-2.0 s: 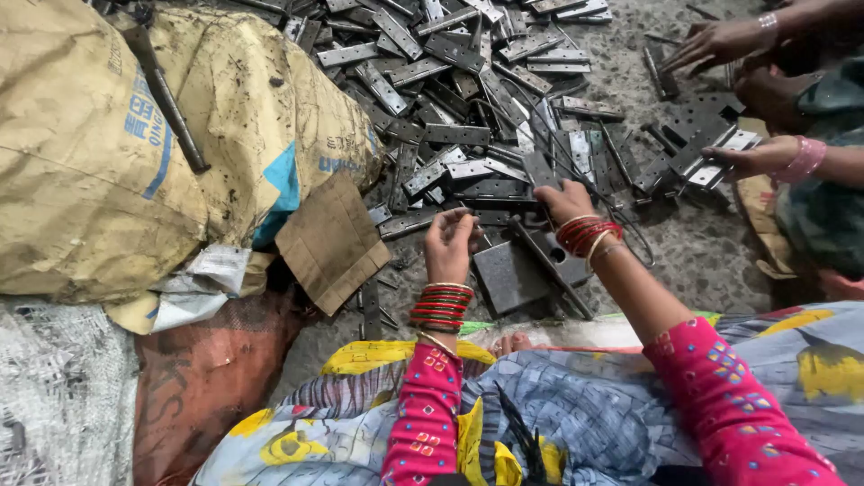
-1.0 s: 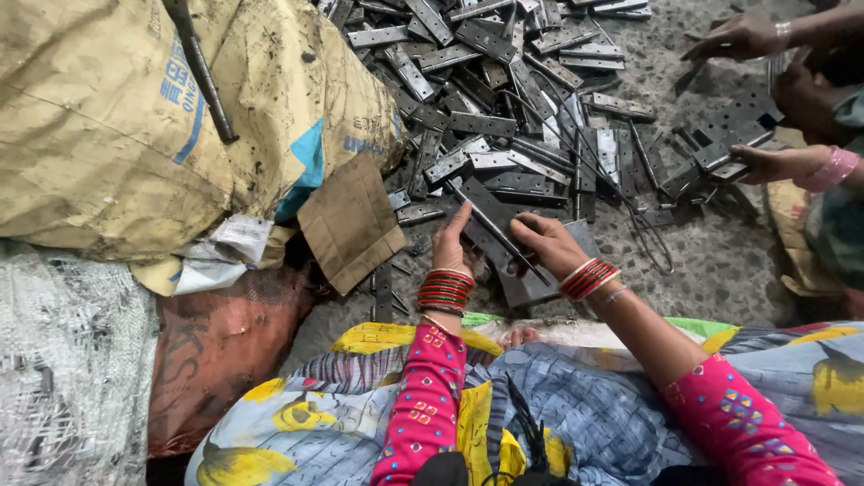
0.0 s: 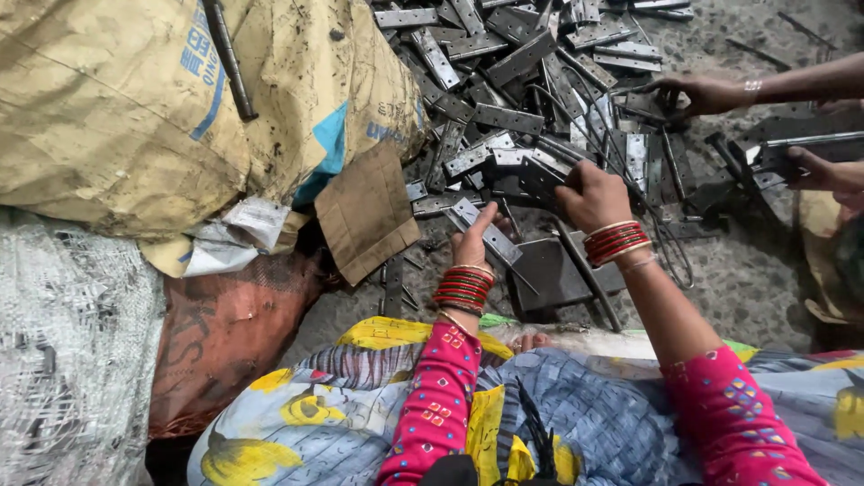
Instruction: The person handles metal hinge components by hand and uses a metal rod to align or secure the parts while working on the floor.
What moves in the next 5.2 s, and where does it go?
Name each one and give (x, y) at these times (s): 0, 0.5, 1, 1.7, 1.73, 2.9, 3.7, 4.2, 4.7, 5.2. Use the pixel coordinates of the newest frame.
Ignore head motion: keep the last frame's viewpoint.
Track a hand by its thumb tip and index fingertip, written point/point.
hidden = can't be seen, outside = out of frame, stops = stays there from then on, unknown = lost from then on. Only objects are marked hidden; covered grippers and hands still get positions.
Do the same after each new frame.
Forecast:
stack of metal hinges: (485, 232) (481, 234) (477, 238) (481, 224) (481, 225) (454, 238) (454, 238) (463, 238) (455, 221) (467, 236)
left hand: (493, 205)/(493, 205) (477, 210)/(483, 209) (481, 215)/(486, 216) (496, 216)/(493, 219) (494, 214)/(489, 223) (461, 215)/(465, 218) (457, 212)/(461, 216) (468, 214)/(474, 220) (473, 209)/(469, 230) (478, 212)/(481, 211)
right hand: (559, 190)/(572, 186) (544, 199)/(552, 178) (535, 192)/(544, 192) (528, 259)/(550, 258) (532, 253)/(550, 254) (495, 233)/(518, 220) (528, 267)/(550, 249) (527, 273)/(554, 248) (536, 225)/(549, 228) (512, 178)/(528, 152)

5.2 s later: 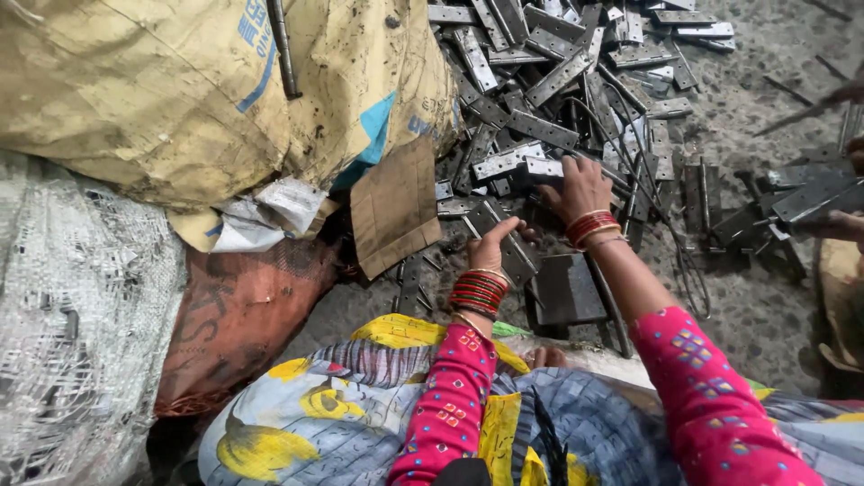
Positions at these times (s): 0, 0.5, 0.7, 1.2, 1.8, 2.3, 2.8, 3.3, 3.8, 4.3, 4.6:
stack of metal hinges: (498, 240) (489, 242) (488, 240) (486, 240) (482, 238) (486, 239) (491, 236) (488, 237) (479, 239) (494, 242) (500, 244)
left hand: (513, 218)/(515, 216) (498, 216)/(496, 219) (497, 217)/(495, 225) (497, 219)/(479, 232) (489, 206)/(475, 235) (492, 209)/(472, 232) (498, 208)/(471, 232) (489, 212)/(488, 211) (483, 209)/(480, 211) (494, 215)/(496, 216) (507, 218)/(507, 220)
right hand: (545, 187)/(565, 163) (563, 178)/(574, 173) (572, 244)/(571, 224) (558, 284)/(564, 266) (568, 252)/(572, 245) (570, 255)/(576, 254) (578, 238)/(582, 239) (534, 190)/(548, 174) (514, 184)/(519, 171) (568, 289)/(566, 267) (566, 284)/(566, 279)

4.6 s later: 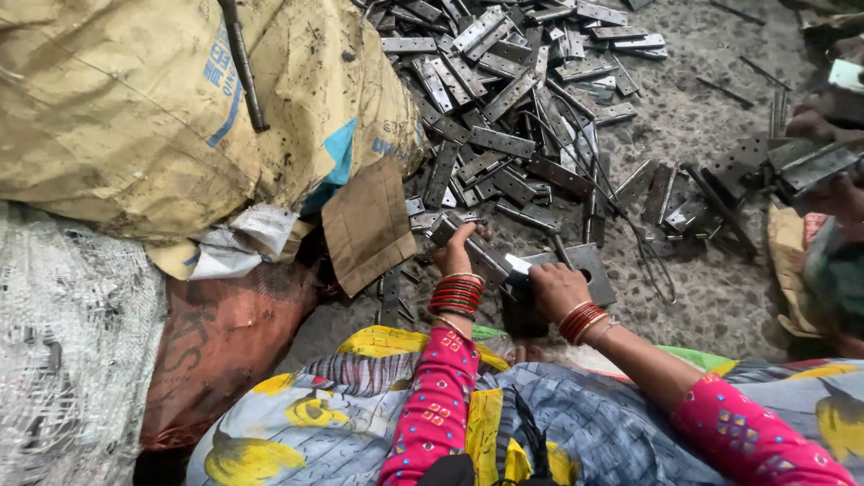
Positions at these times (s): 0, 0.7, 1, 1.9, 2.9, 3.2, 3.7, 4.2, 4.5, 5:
metal rod hammer: (560, 251) (578, 285) (584, 298) (564, 248) (548, 271) (646, 234) (686, 242) (634, 241) (566, 230) (584, 236)
stack of metal hinges: (468, 248) (513, 256) (557, 252) (560, 270) (557, 267) (554, 264) (556, 267) (553, 266) (555, 270) (566, 272)
left hand: (472, 223)/(473, 225) (519, 233)/(516, 230) (581, 264)/(551, 233) (582, 279)/(555, 243) (581, 279)/(560, 245) (577, 274)/(557, 241) (578, 278)/(556, 244) (575, 277)/(554, 243) (575, 282)/(558, 246) (583, 284)/(568, 249)
right hand: (537, 282)/(537, 277) (575, 281)/(590, 270) (582, 309)/(593, 302) (600, 281)/(615, 283) (590, 295)/(591, 284) (640, 287)/(631, 286) (661, 295)/(647, 292) (618, 289)/(625, 294) (609, 285)/(624, 298) (608, 287)/(618, 296)

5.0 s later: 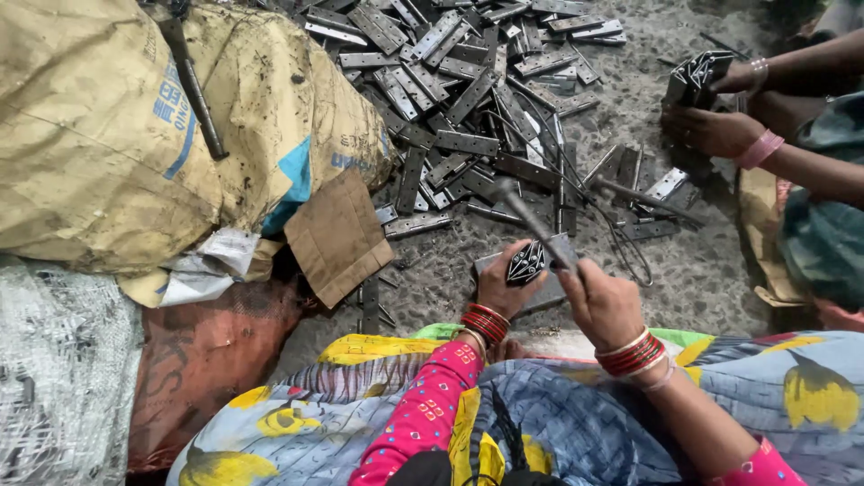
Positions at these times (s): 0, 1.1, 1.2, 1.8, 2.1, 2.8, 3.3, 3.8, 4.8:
metal rod hammer: (536, 227) (555, 303) stops
stack of metal hinges: (528, 263) (516, 255) (524, 259) (620, 263) outside outside hidden hidden hidden
stack of metal hinges: hidden hidden hidden hidden hidden hidden hidden (501, 214) (448, 251)
left hand: (546, 274)/(528, 240) (495, 227)/(502, 228) (511, 228)/(518, 230) (513, 218)/(536, 227) (512, 246)/(511, 240) (508, 263)/(506, 249) (475, 255)/(475, 246) (423, 232)/(423, 226) (426, 221)/(436, 234)
right hand: (562, 275)/(576, 282) (550, 243)/(540, 265) (550, 258)/(540, 268) (649, 288)/(617, 283) outside (750, 322)/(730, 297) (520, 255)/(533, 246) (526, 230)/(539, 226) (448, 229)/(462, 228)

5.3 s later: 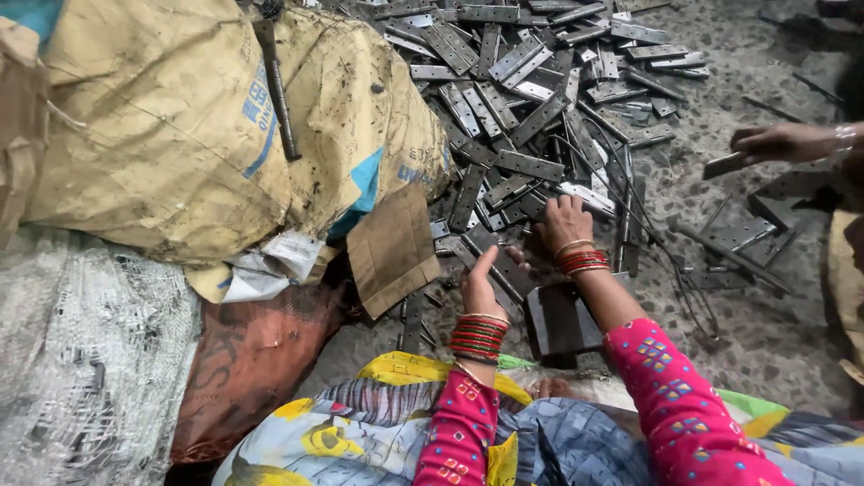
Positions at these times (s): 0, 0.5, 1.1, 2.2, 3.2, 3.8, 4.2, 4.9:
stack of metal hinges: (494, 263) (495, 277) (505, 272) (441, 277) (460, 272) (462, 258) (457, 272) (440, 275)
left hand: (493, 248)/(504, 247) (511, 257)/(495, 271) (510, 258)/(496, 269) (455, 265)/(444, 273) (465, 262)/(452, 267) (478, 244)/(473, 265) (462, 257)/(456, 267) (443, 260)/(442, 266)
right hand: (537, 227)/(552, 209) (540, 252)/(555, 266) (564, 276)/(555, 270) (470, 216)/(452, 186) (546, 276)/(545, 252) (556, 251)/(558, 246) (503, 242)/(511, 237) (458, 264)/(471, 243)

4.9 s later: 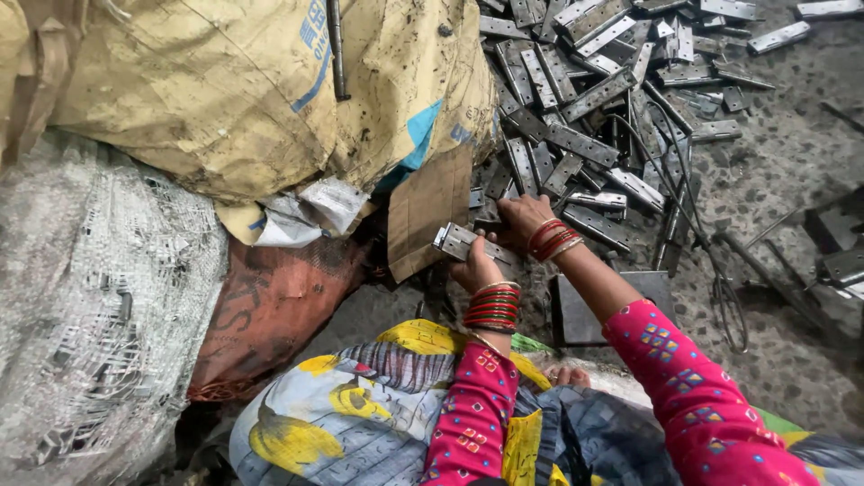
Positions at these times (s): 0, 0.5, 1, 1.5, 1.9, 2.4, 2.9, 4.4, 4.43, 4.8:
metal rod hammer: (662, 366) (662, 366) (662, 366) (662, 366) (643, 314) (755, 261) (656, 299) hidden hidden outside
stack of metal hinges: (473, 248) (485, 248) (505, 253) (556, 271) (610, 295) (612, 295) (606, 295) (635, 302) (639, 301) outside
left hand: (479, 233)/(475, 239) (487, 236)/(473, 249) (509, 237)/(486, 252) (568, 244)/(559, 239) (634, 298)/(620, 279) (630, 297)/(621, 280) (626, 299)/(616, 274) (610, 243)/(639, 261) (605, 240)/(633, 261) (593, 259)/(592, 267)
right hand: (492, 239)/(507, 219) (574, 246)/(572, 234) (589, 289)/(589, 280) (627, 264)/(647, 258) (637, 332)/(647, 322) (693, 308)/(694, 309) (646, 333)/(660, 337) (658, 325)/(631, 315) (669, 330)/(642, 317) outside

